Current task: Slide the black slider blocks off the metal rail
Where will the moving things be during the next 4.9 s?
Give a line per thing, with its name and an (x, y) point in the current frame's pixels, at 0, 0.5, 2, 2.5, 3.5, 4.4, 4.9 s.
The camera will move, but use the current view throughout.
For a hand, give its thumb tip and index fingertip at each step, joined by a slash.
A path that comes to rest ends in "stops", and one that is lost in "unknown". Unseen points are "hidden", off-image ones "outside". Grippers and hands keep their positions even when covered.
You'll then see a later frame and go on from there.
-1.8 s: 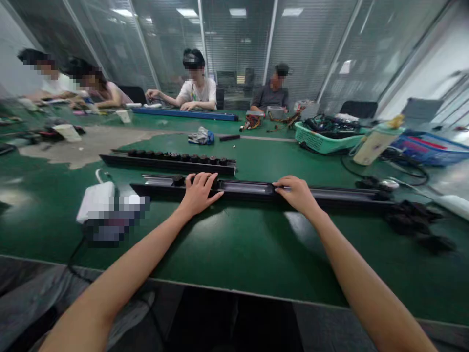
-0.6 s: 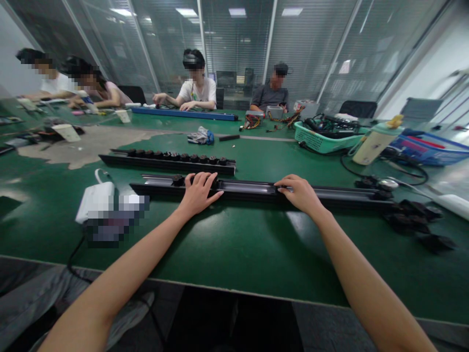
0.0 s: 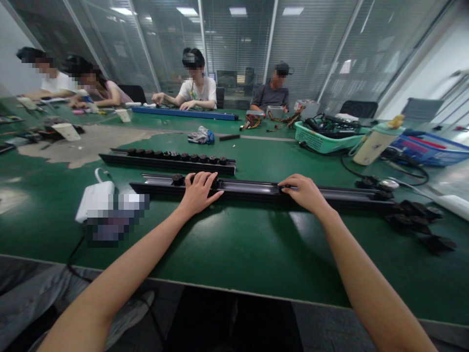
black slider block: (284, 189) (288, 189) (295, 189) (298, 189) (303, 190) stops
right hand: (284, 189)/(277, 187) (286, 189)/(279, 188) (296, 190)/(289, 188) (297, 190)/(291, 188) (303, 190)/(296, 188) (305, 191)/(298, 188) (307, 190)/(299, 188)

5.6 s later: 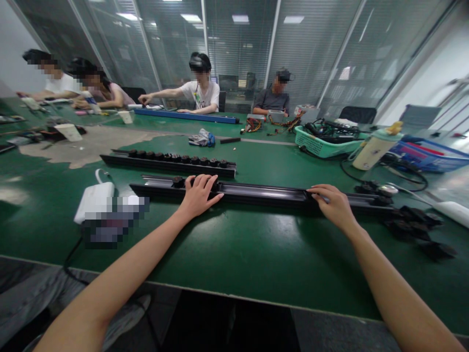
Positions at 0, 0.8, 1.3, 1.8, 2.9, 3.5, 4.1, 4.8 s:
black slider block: (312, 196) (320, 195) (323, 193) (326, 193) (330, 194) (331, 194) (337, 195) (338, 195)
right hand: (314, 194)/(305, 192) (322, 194)/(314, 192) (318, 194)/(317, 186) (321, 193)/(322, 186) (324, 193)/(323, 187) (325, 194)/(324, 187) (331, 195)/(330, 188) (332, 195)/(330, 190)

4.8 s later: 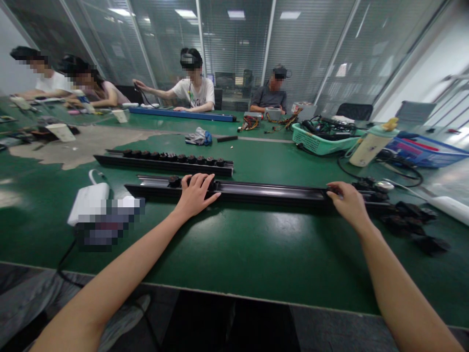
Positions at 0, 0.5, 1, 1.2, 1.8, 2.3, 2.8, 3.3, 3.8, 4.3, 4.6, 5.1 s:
black slider block: (334, 193) (338, 193) (342, 194) (344, 194) (348, 195) (351, 194) (355, 194) (358, 194) (362, 194) (367, 194) (370, 194) (376, 195)
right hand: (328, 193)/(326, 187) (332, 193)/(330, 188) (337, 193)/(332, 189) (338, 193)/(334, 189) (343, 192)/(338, 190) (346, 192)/(341, 191) (351, 193)/(345, 190) (354, 193)/(349, 191) (357, 193)/(352, 188) (362, 194)/(357, 189) (368, 194)/(361, 189) (373, 194)/(368, 189)

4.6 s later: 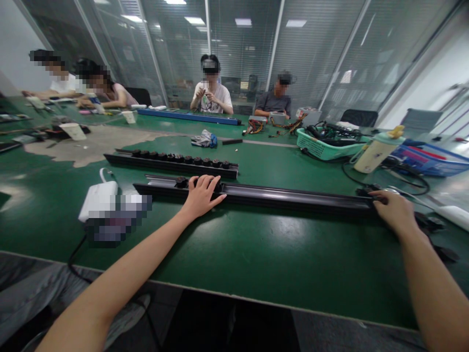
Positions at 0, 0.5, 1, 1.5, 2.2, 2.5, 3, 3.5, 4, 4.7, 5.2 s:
black slider block: (379, 200) (384, 201) (388, 202) (392, 204) (400, 206) hidden hidden hidden hidden hidden hidden
left hand: (224, 194)/(221, 177) (224, 194)/(221, 177) (223, 194)/(221, 177) (223, 195)/(220, 177) (222, 195)/(219, 178) (221, 195)/(217, 177) (216, 189)/(214, 175) (211, 183)/(214, 177) (211, 183)/(214, 180) (211, 180)/(215, 179) (211, 179)/(216, 170)
right hand: (376, 200)/(369, 195) (381, 200)/(375, 195) (385, 201)/(377, 198) (389, 202)/(382, 201) (395, 196)/(395, 195) (385, 188)/(386, 186) (258, 211)/(248, 205) (218, 193)/(209, 183) (216, 191)/(211, 182) (218, 187)/(211, 182) (216, 184)/(209, 179)

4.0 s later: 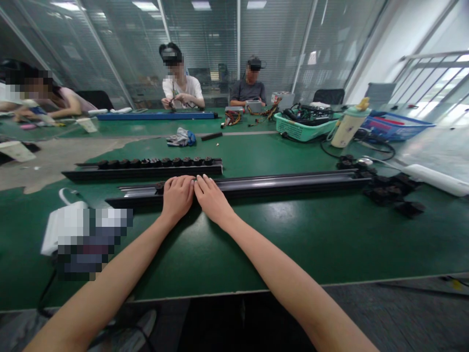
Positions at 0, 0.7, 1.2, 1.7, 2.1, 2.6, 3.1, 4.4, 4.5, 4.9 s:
black slider block: (199, 185) (200, 183) (199, 181) (201, 182) (201, 182) (203, 183) (207, 183) (211, 183) stops
left hand: (193, 183)/(197, 180) (194, 180)/(197, 178) (192, 179)/(197, 169) (190, 181)/(196, 172) stops
right hand: (200, 192)/(193, 183) (202, 187)/(194, 182) (200, 183)/(191, 180) (203, 182)/(193, 180) (204, 182)/(194, 181) (207, 182)/(196, 182) (210, 183)/(197, 182) (210, 182)/(201, 181) stops

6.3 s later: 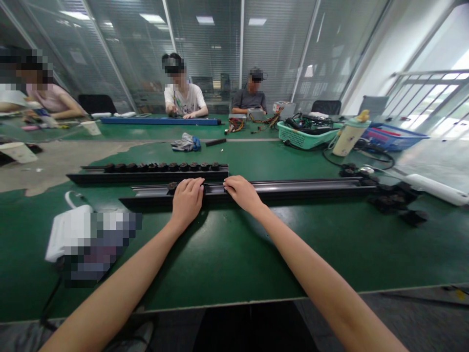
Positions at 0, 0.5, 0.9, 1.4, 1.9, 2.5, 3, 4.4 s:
black slider block: (229, 187) (233, 187) (234, 187) (237, 187) (239, 187) (240, 187) (244, 187) (247, 188)
right hand: (227, 187)/(222, 190) (231, 187)/(227, 189) (235, 189)/(227, 188) (239, 188)/(229, 187) (241, 189)/(231, 187) (240, 188)/(232, 187) (243, 188)/(235, 187) (244, 186)/(239, 188)

